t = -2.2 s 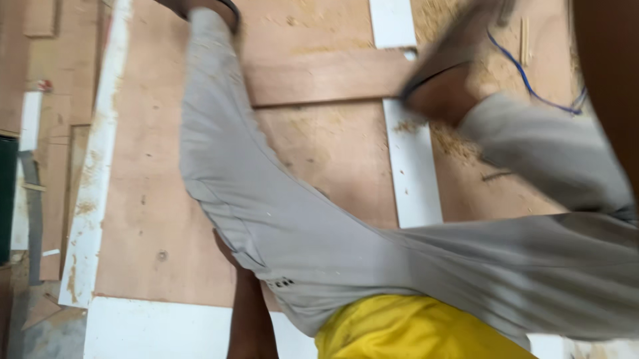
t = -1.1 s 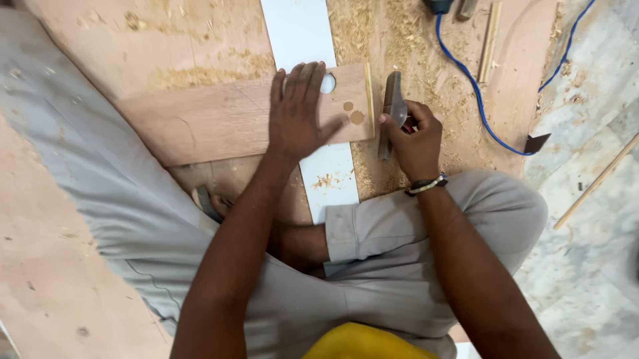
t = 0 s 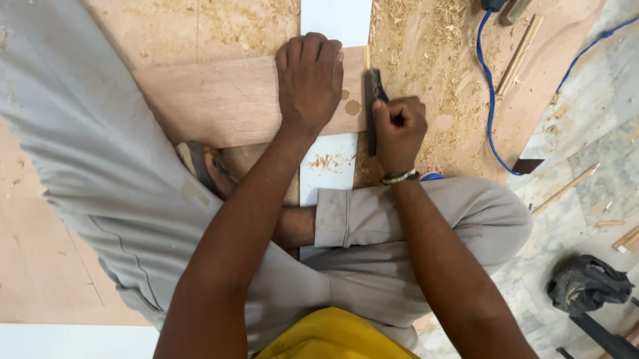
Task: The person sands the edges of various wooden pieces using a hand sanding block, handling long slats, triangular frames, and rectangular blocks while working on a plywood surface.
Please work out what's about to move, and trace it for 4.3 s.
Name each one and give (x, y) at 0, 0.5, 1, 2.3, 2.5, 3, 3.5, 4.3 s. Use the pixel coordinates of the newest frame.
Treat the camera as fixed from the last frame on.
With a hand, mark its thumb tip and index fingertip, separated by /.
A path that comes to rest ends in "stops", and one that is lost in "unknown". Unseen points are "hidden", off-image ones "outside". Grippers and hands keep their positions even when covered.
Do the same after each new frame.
plywood plank with round hole: (255, 101) (252, 100) (252, 96) (267, 80) stops
metal hand plane (sanding tool): (377, 108) (374, 87) (376, 75) (453, 89) (451, 68) (424, 59) (430, 57) (417, 58)
left hand: (340, 58)/(334, 48) (337, 54)/(333, 46) (339, 58)/(333, 49) (324, 156)/(306, 139) (317, 155)/(292, 144) outside outside (362, 81)/outside
right hand: (379, 97)/(387, 113) (386, 64)/(393, 88) (388, 54)/(394, 77) (484, 78)/(473, 75) (481, 49)/(467, 52) (450, 34)/(443, 56) (449, 33)/(444, 63) (430, 34)/(432, 61)

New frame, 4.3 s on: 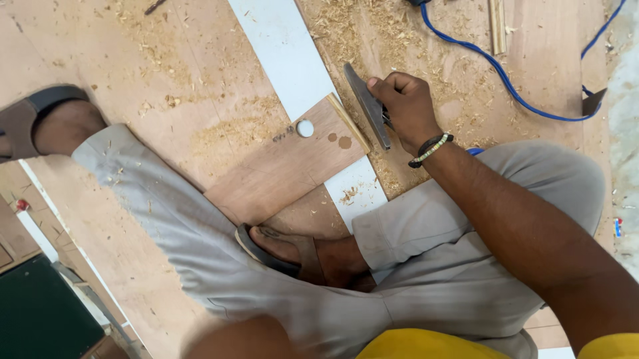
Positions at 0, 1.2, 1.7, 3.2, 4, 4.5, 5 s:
plywood plank with round hole: (287, 166) (276, 172) (271, 170) (267, 165) stops
metal hand plane (sanding tool): (369, 106) (358, 116) (361, 132) (354, 70) (370, 155) (366, 125) (336, 73)
left hand: (304, 174)/(246, 120) (343, 162)/(278, 125) (327, 150)/(290, 124) (297, 131)/(293, 116) (296, 128)/(289, 113) (298, 130)/(291, 115) (299, 133)/(292, 117)
right hand: (370, 81)/(383, 102) (364, 91)/(376, 110) (361, 115)/(375, 133) (346, 40)/(367, 50) (369, 151)/(386, 164) (361, 119)/(381, 129) (343, 38)/(357, 55)

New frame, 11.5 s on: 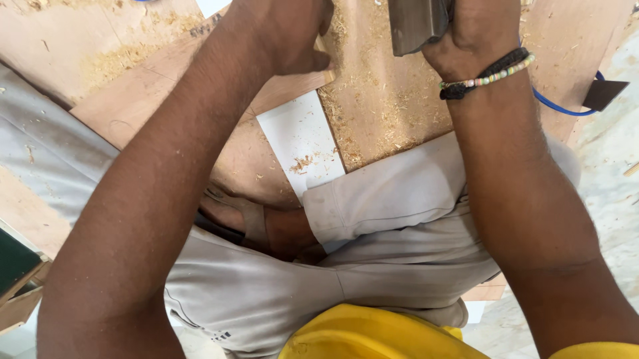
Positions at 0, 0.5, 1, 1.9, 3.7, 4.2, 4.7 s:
plywood plank with round hole: (205, 88) (198, 92) (200, 80) (193, 83) hidden hidden (184, 106)
metal hand plane (sanding tool): hidden hidden (416, 7) (359, 72) (314, 75) (315, 57) hidden
left hand: (321, 66)/(314, 34) (320, 62)/(297, 43) (286, 30)/outside (265, 19)/outside unknown

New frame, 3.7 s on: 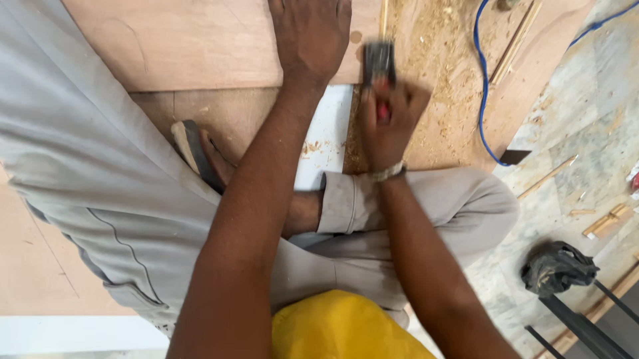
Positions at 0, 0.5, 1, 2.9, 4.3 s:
plywood plank with round hole: hidden hidden (237, 51) (236, 53) (248, 43)
metal hand plane (sanding tool): (378, 82) (384, 68) hidden outside outside
right hand: (369, 90)/(376, 84) (374, 76)/(385, 78) unknown

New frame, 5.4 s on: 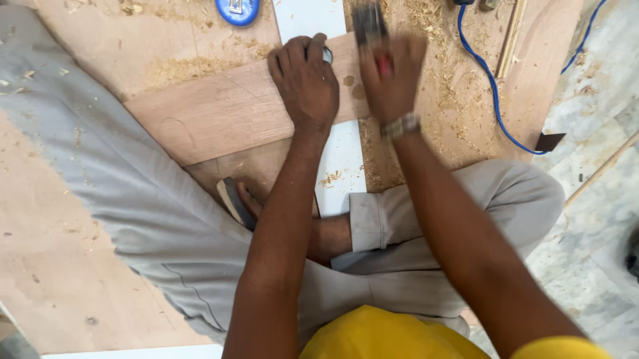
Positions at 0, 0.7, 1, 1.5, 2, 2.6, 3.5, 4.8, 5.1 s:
plywood plank with round hole: (252, 105) (252, 99) (250, 100) (252, 94) (249, 98) (245, 95) (280, 66) (292, 68) (291, 68)
metal hand plane (sanding tool): (375, 47) (378, 25) (379, 71) outside (383, 46) (385, 61) (468, 34) (444, 32) (441, 33)
left hand: (321, 59)/(320, 34) (319, 56)/(317, 31) (316, 53)/(313, 29) (322, 48)/(319, 24) (318, 50)/(315, 26) (319, 51)/(318, 26) (355, 61)/(319, 13) (354, 88)/(330, 27) (356, 95)/(334, 24)
right hand: (366, 52)/(377, 51) (367, 44)/(377, 48) (372, 81)/(382, 77) outside (377, 46)/(386, 54) (381, 61)/(393, 68) outside/(458, 4) (474, 1)/(444, 0) (469, 3)/(444, 3)

